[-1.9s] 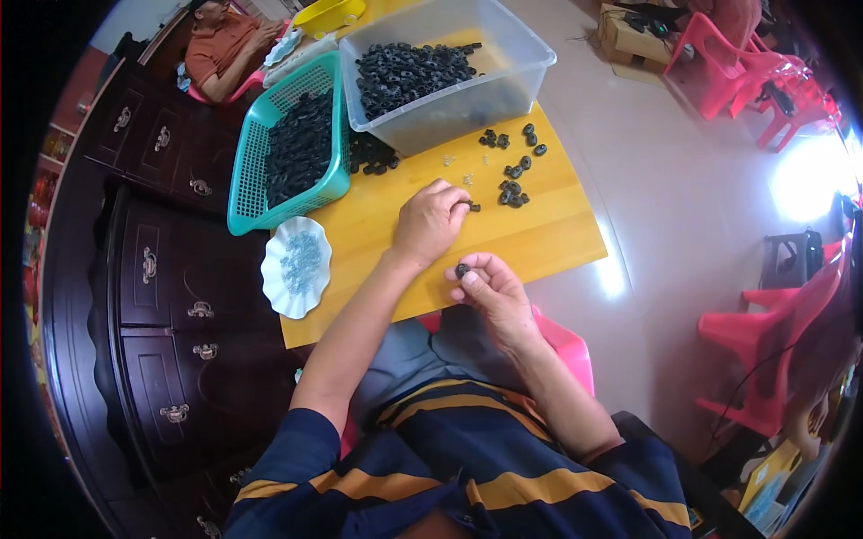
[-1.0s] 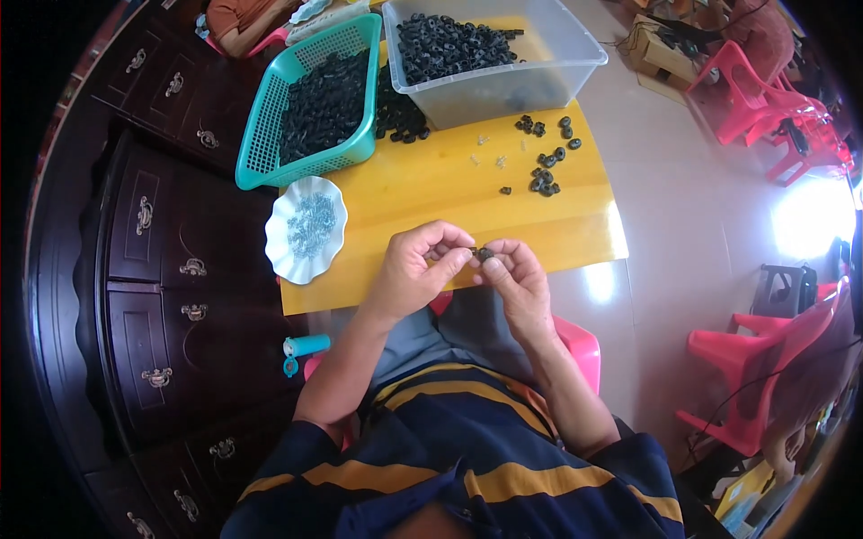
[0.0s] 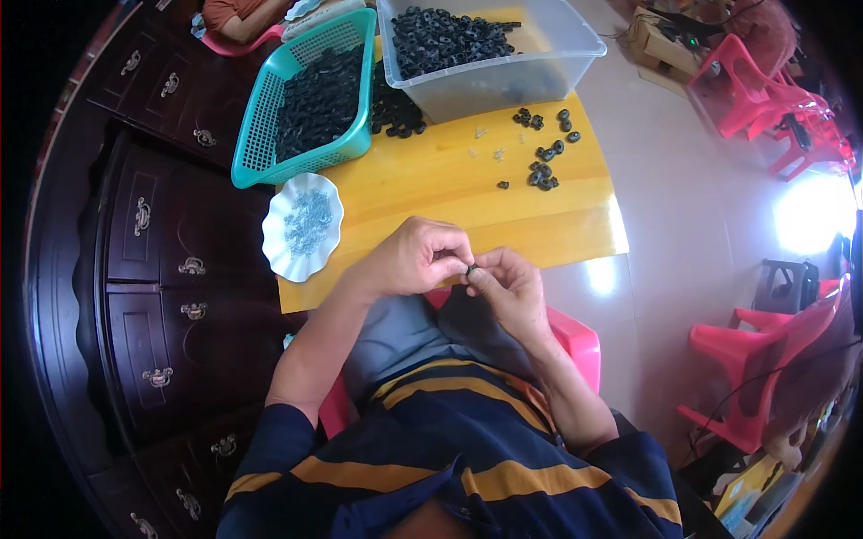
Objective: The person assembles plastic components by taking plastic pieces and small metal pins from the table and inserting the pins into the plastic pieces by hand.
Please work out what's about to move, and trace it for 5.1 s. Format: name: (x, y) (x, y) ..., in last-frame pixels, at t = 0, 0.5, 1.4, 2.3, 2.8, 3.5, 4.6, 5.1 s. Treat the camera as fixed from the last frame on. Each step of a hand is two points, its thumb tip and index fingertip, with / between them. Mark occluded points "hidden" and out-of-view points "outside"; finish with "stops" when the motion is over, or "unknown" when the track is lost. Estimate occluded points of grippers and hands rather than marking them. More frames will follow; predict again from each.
black oval plastic shell: (471, 271) (496, 244) hidden (483, 250) hidden hidden hidden hidden
left hand: (463, 264)/(468, 261) (487, 251)/(501, 222) (490, 262)/(497, 244) (479, 260)/(488, 236) (358, 130)/(356, 103) (535, 188)/(528, 178) (519, 137)/(515, 131) (505, 144)/(505, 144)
right hand: (473, 270)/(472, 264) (506, 246)/(496, 242) (503, 255)/(500, 254) (499, 251)/(488, 250) (495, 253)/(486, 253) (528, 242)/(520, 240) (508, 241)/(503, 229) (513, 242)/(509, 229)

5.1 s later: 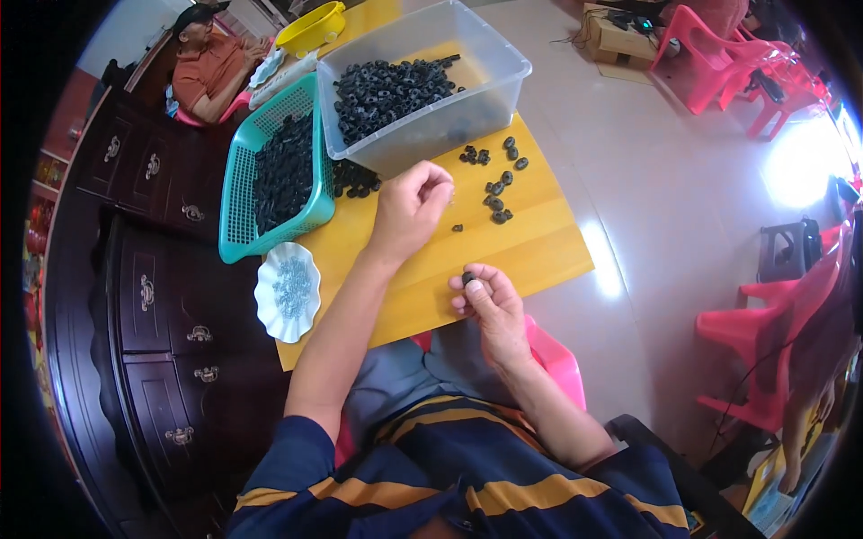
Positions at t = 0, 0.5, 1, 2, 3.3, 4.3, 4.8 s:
black oval plastic shell: (468, 279) (454, 288) (455, 292) (458, 285) (445, 294) (440, 301) (446, 293)
small black plastic insert: (457, 228) (457, 228) (457, 228) hidden (437, 288) (439, 298) hidden
small metal pin: (450, 185) (445, 280) hidden hidden hidden hidden hidden
left hand: (446, 189)/(446, 189) (434, 278)/(437, 272) (441, 292)/(443, 281) (441, 246)/(440, 243) (429, 289)/(434, 282) (436, 304)/(443, 295) (441, 303)/(444, 273)
right hand: (471, 282)/(467, 270) (459, 293)/(455, 279) (458, 296)/(454, 281) (463, 289)/(458, 277) (451, 299)/(448, 289) (447, 303)/(443, 296) (458, 293)/(452, 290)

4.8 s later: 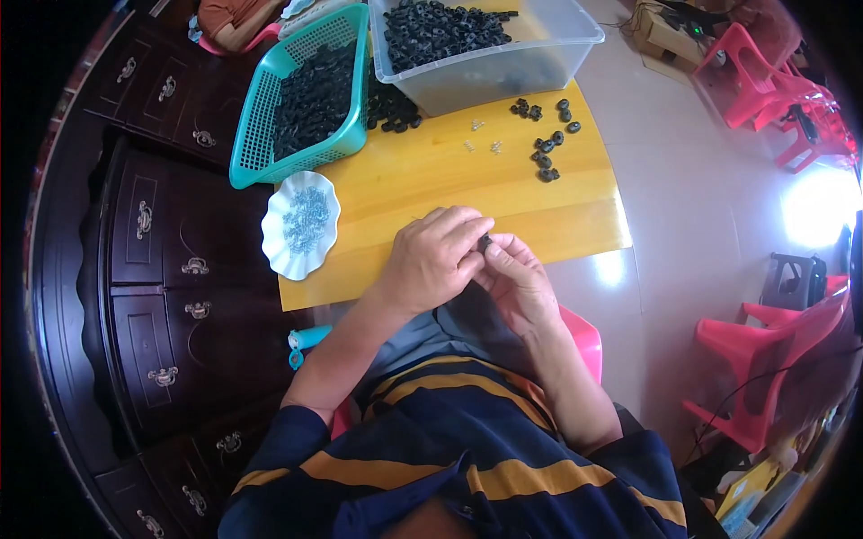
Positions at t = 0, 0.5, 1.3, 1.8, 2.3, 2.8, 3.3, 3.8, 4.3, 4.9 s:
black oval plastic shell: (545, 175) (545, 175) (545, 175) (545, 175) (545, 175) (521, 189) (513, 211) (502, 237) (501, 236) (493, 251)
left hand: (477, 253)/(487, 222) (480, 251)/(488, 227) (482, 254)/(487, 235) (456, 249)/(461, 238) (460, 174)/(469, 147) (519, 198)/(521, 185) (507, 235)/(518, 226) (495, 157)/(497, 147) (482, 179)/(489, 179) (489, 240)/(494, 229)
right hand: (496, 246)/(489, 242) (499, 243)/(493, 241) (498, 250)/(492, 244) (484, 252)/(471, 251) (498, 245)/(490, 240) (534, 233)/(528, 226) (519, 234)/(510, 226) (508, 237)/(503, 226) (505, 238)/(498, 228) (506, 237)/(493, 244)

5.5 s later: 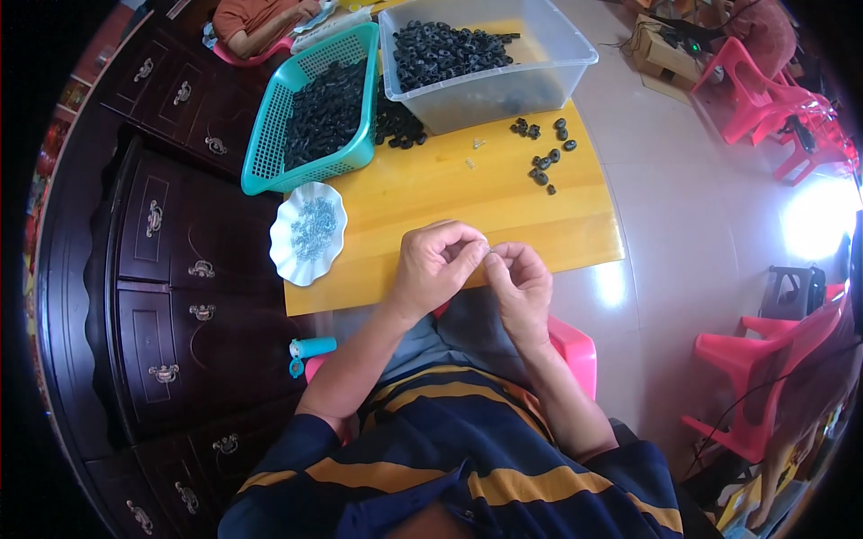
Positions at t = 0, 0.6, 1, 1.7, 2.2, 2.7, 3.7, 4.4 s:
small black plastic insert: hidden hidden hidden hidden hidden hidden (509, 171) (467, 233)
left hand: (481, 246)/(481, 243) (478, 238)/(478, 240) (476, 235)/(477, 236) (476, 252)/(479, 245) (475, 229)/(482, 210) (508, 162)/(506, 155) (501, 169)/(503, 169) (459, 231)/(462, 230)

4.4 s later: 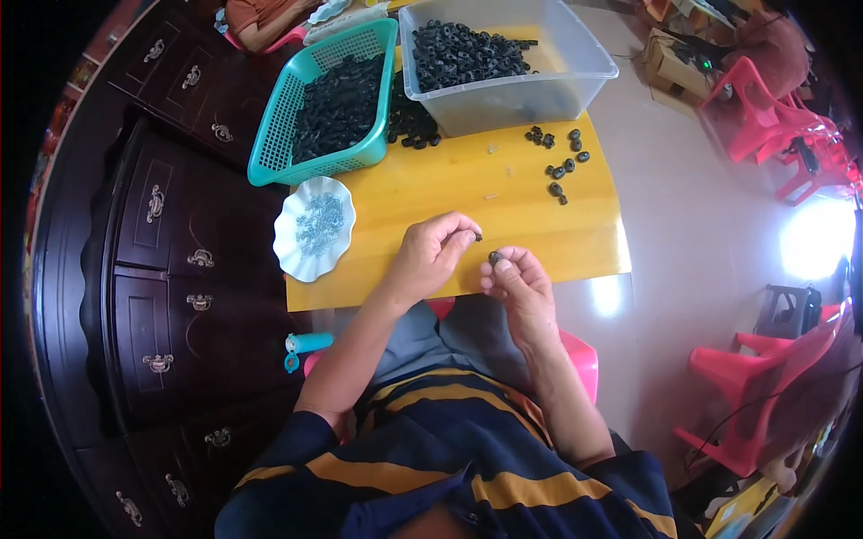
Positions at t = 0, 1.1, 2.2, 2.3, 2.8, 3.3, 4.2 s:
small black plastic insert: (479, 237) (481, 262) stops
left hand: (471, 235)/(474, 234) (477, 256)/(479, 258) (480, 254)/(485, 252) (479, 255)/(482, 251) (476, 262)/(477, 267) (480, 261)/(484, 259) (479, 265)/(483, 261)

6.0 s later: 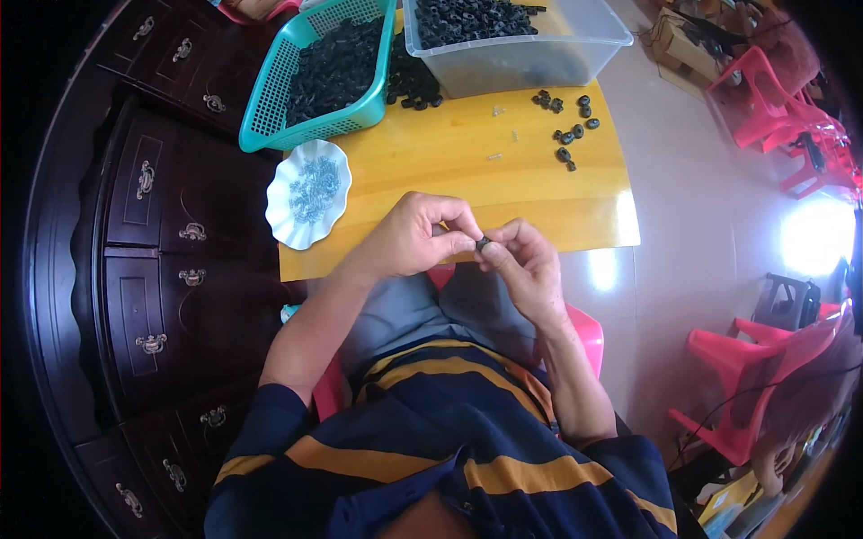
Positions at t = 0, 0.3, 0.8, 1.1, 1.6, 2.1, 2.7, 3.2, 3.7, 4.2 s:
black oval plastic shell: (483, 244) (481, 240) (497, 224) (496, 226) (493, 223) (492, 222) hidden hidden hidden hidden
black oval plastic shell: (564, 155) (564, 155) (564, 155) (564, 155) (564, 155) (564, 155) (564, 155) (551, 178) (537, 204) (516, 218)
left hand: (470, 243)/(474, 241) (480, 222)/(485, 214) (489, 236)/(505, 204) (495, 238)/(504, 209) (492, 234)/(499, 206) (493, 234)/(496, 205) (335, 98)/(307, 47) (549, 172)/(566, 149) (523, 208)/(530, 197) (499, 178)/(506, 162)
right hand: (489, 246)/(490, 243) (487, 239)/(485, 233) (507, 226)/(496, 224) (514, 224)/(499, 225) (516, 224)/(494, 224) (518, 223)/(494, 222) (515, 223)/(496, 226) (538, 219)/(520, 217) (548, 215)/(530, 209) (522, 220)/(515, 207)

